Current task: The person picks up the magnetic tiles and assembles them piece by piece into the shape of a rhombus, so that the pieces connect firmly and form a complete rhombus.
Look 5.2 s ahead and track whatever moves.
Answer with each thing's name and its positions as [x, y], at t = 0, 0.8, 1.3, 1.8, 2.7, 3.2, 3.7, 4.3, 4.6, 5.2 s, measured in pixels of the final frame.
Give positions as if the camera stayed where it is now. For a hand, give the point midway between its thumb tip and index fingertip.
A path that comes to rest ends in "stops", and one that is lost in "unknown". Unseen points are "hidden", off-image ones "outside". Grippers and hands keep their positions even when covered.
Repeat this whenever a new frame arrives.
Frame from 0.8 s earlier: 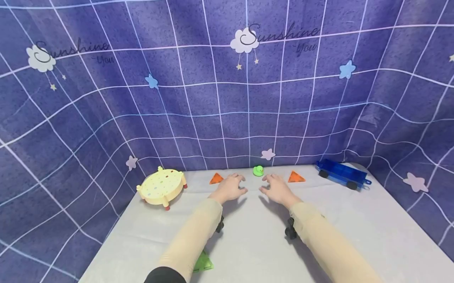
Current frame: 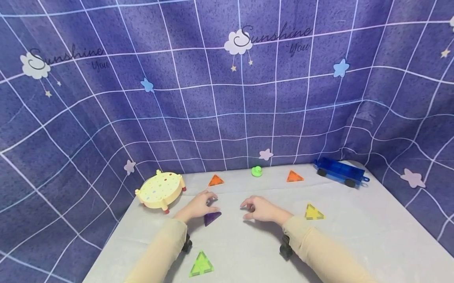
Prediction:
purple triangular magnetic tile: [211, 218] [211, 215] [211, 215] [210, 215] [210, 215] [211, 216] [216, 213] [228, 209] [232, 210] [238, 211]
green triangular magnetic tile: [201, 265] [201, 265] [201, 265] [207, 259] [233, 238] [244, 229] [245, 224] stops
left hand: [214, 204] [208, 216] [203, 218] [202, 217] [202, 215] [206, 215] [211, 213] [220, 211] [224, 213] [232, 216]
right hand: [238, 213] [209, 251] [200, 262] [206, 258] [231, 237] [242, 226] [243, 221] [243, 219] stops

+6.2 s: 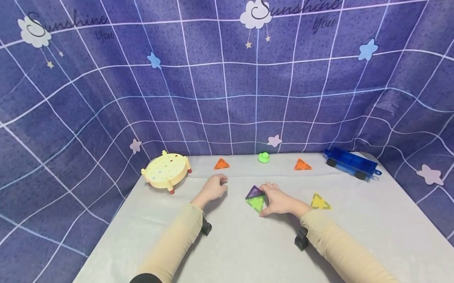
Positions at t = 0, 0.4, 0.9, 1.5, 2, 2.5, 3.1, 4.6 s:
orange triangular magnetic tile: [221, 164] [221, 164] [224, 164] [223, 168] [222, 181] [230, 199] [241, 204] [249, 198]
left hand: [222, 183] [216, 170] [221, 166] [222, 173] [219, 184] [227, 200] [237, 205] [245, 199]

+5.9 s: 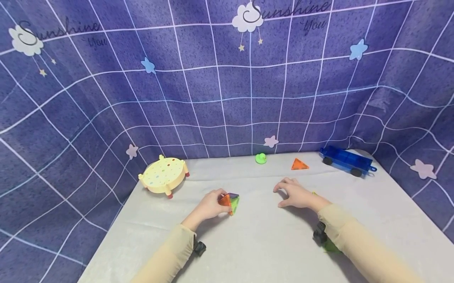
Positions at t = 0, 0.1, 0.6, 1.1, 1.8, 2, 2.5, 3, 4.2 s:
purple triangular magnetic tile: [233, 196] [230, 195] [223, 194] stops
green triangular magnetic tile: [235, 204] [232, 204] [224, 202] stops
orange triangular magnetic tile: [226, 202] [223, 202] [215, 201] stops
yellow triangular magnetic tile: [315, 194] [315, 195] [315, 198] [315, 200] [299, 202] [292, 203] [279, 208] stops
left hand: [225, 204] [222, 203] [215, 202] [214, 202] [206, 212] [208, 221] [234, 226] [252, 209] [269, 206]
right hand: [271, 199] [275, 198] [295, 196] [304, 203] [293, 202] [287, 203] [273, 207] [290, 207] [327, 242]

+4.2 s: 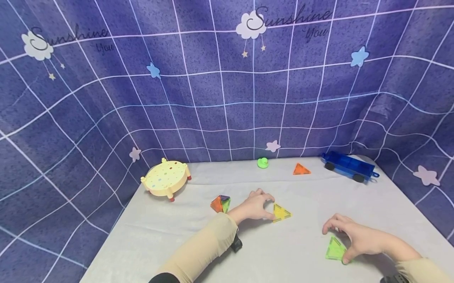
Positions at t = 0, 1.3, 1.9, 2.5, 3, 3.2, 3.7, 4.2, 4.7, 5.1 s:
yellow triangular magnetic tile: [280, 213] [272, 217] stops
green triangular magnetic tile: [336, 250] [296, 209] [284, 205] [278, 205] [276, 204] [276, 204] [273, 206] [270, 207] stops
left hand: [270, 210] [263, 219] [263, 219] [263, 219] [264, 217] [264, 217] [263, 218] [260, 218] stops
right hand: [329, 247] [291, 211] [278, 203] [273, 204] [270, 205] [269, 205] [269, 208] [279, 202] [292, 180] [288, 173]

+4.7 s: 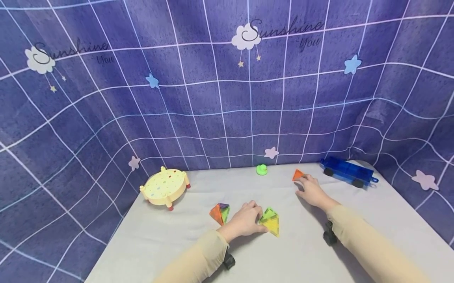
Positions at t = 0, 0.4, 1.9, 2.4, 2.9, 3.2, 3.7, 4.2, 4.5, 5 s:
orange triangular magnetic tile: [299, 175] [296, 177] [293, 201] [291, 205] [287, 210] [285, 211] [283, 212] [281, 214] stops
left hand: [260, 226] [258, 227] [260, 223] [260, 221] [260, 221] [262, 218] [263, 214] [264, 217] [260, 219] [235, 241]
right hand: [291, 186] [287, 179] [287, 202] [287, 208] [282, 210] [279, 212] [272, 212] [270, 211] [270, 215] [272, 218]

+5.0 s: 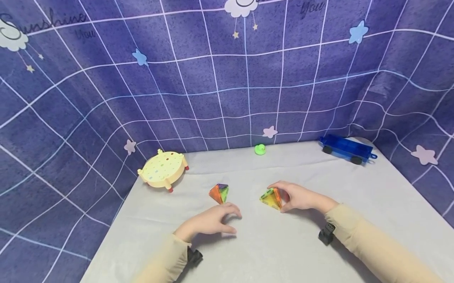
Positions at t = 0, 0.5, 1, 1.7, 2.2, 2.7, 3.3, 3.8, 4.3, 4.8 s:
purple triangular magnetic tile: [223, 186] [223, 186] [225, 188] [242, 193] [247, 194] stops
green triangular magnetic tile: [224, 193] [224, 193] [228, 196] [251, 199] [257, 200] [260, 200] [263, 200] [263, 201] [264, 201] hidden
orange triangular magnetic tile: [216, 193] [216, 193] [220, 194] [244, 200] [250, 201] [253, 201] [257, 202] stops
left hand: [234, 223] [205, 199] [218, 195] [240, 200] [246, 200] [249, 200] stops

